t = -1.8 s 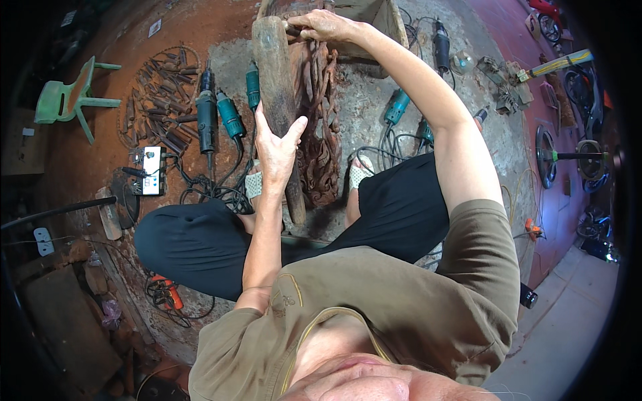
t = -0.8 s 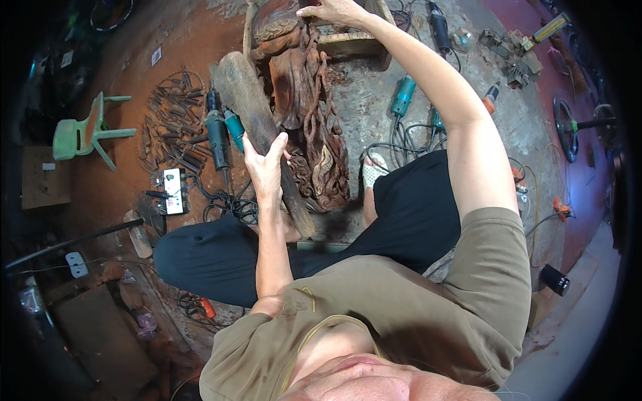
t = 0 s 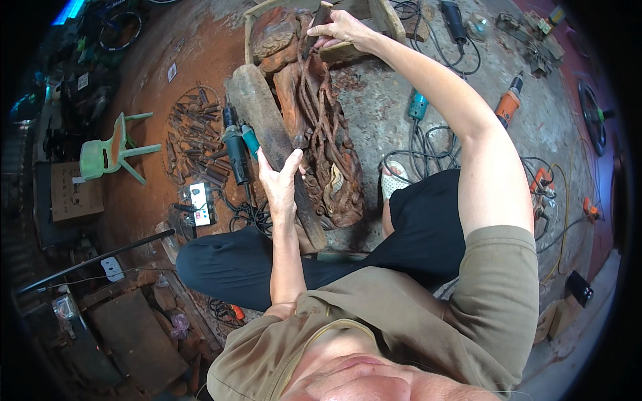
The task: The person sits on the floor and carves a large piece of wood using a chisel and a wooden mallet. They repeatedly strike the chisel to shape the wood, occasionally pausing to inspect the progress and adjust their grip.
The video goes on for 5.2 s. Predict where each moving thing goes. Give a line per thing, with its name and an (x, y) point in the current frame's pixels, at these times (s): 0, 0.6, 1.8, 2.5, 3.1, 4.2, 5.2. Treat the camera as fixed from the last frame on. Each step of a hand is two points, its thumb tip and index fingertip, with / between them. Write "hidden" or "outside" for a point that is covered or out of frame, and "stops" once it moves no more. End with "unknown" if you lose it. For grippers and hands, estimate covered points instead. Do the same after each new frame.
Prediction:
wooden club mallet: (273, 140) (269, 134) (249, 64) (257, 57) (252, 69) (231, 184) (273, 206)
wooden-handled chisel: (317, 25) (305, 39) (302, 36) (297, 37) (301, 36) (384, 94) (361, 114)
left hand: (299, 152)/(266, 137) (295, 152)/(264, 132) (260, 90)/(242, 47) (261, 87)/(242, 43) (264, 93)/(245, 51) (241, 197)/(222, 184) (244, 221)/(240, 214)
right hand: (308, 34)/(313, 29) (301, 53)/(297, 40) (300, 45)/(294, 36) (294, 50)/(292, 33) (298, 48)/(292, 40) (367, 99)/(366, 96) (345, 114)/(342, 115)

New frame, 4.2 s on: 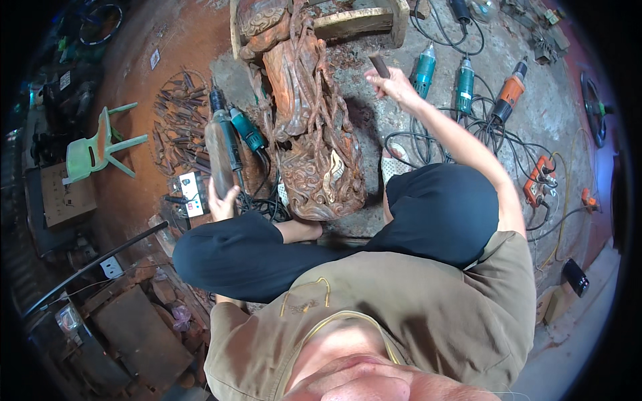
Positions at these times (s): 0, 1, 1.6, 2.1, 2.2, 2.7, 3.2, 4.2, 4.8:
wooden club mallet: (222, 176) (266, 196) stops
wooden-handled chisel: (383, 72) (359, 94) (354, 94) (344, 88) (343, 87) (357, 94) (366, 94) (382, 86) (354, 102)
large carved wooden statue: (304, 108) (304, 108) (311, 101) (315, 97) (316, 94) (326, 88) (328, 79) (330, 94) (324, 98)
left hand: (234, 188)/(213, 175) (239, 211)/(234, 203) (282, 103)/(276, 94) (310, 93)/(304, 90) (309, 93)/(303, 90) (314, 101)/(308, 94) (318, 102)/(314, 93) (304, 107)/(289, 88) (292, 108)/(281, 90)
right hand: (365, 77)/(363, 75) (341, 94)/(338, 95) (337, 93)/(331, 92) (329, 91)/(327, 96) (328, 91)/(327, 96) (338, 98)/(337, 101) (345, 101)/(344, 99) (361, 88)/(354, 84) (338, 103)/(333, 108)

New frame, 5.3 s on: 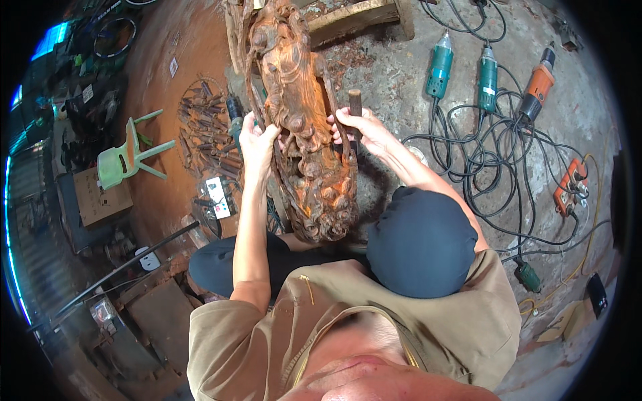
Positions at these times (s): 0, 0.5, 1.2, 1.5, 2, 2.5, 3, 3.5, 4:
wooden-handled chisel: (356, 111) (363, 114) (337, 109) (341, 113) (381, 90) (359, 91) (356, 97) (361, 97) (363, 83)
large carved wooden statue: (299, 115) (305, 109) (302, 112) (302, 112) (302, 107) (300, 111) (297, 111) (302, 107) (310, 103)
left hand: (276, 125)/(267, 112) (280, 124)/(270, 109) (273, 117)/(275, 105) (271, 117)/(273, 104) (260, 118)/(267, 115) (259, 124)/(265, 120) (249, 119)/(255, 123) (253, 114)/(269, 120) (265, 113)/(279, 114)
right hand: (338, 112)/(332, 119) (343, 118)/(339, 123) (317, 121)/(319, 125) (321, 127)/(321, 127) (361, 90)/(360, 87) (340, 93)/(341, 96) (338, 95)/(335, 102) (342, 96)/(340, 101) (343, 87)/(344, 93)

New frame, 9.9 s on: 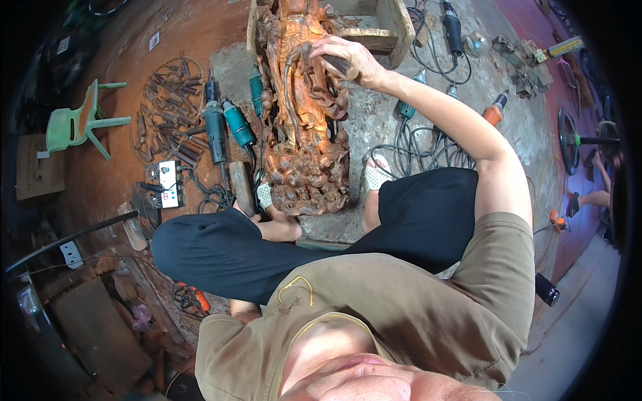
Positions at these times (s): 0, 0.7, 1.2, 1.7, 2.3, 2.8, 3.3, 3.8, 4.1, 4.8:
wooden-handled chisel: (336, 62) (346, 43) (282, 55) (226, 109) (244, 101) (245, 101) (245, 99) (244, 98) (252, 101) (253, 99)
right hand: (324, 63)/(314, 55) (328, 59)/(325, 49) (285, 77)/(285, 57) (305, 60)/(296, 37) (309, 71)/(296, 39) stops

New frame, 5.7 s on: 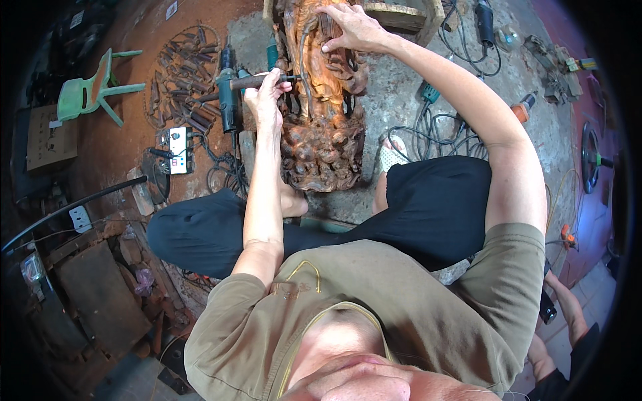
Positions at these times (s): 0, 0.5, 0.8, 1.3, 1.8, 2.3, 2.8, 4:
wooden-handled chisel: (259, 81) (258, 85) (258, 79) (262, 79) (261, 67) (264, 64) (258, 45) (257, 46)
left hand: (274, 71)/(274, 72) (276, 71)/(275, 75) (283, 69)/(276, 68) (296, 75)/(282, 72) (291, 67)/(276, 64) (292, 63)/(280, 61) (288, 39)/(279, 38) (285, 39)/(280, 40)

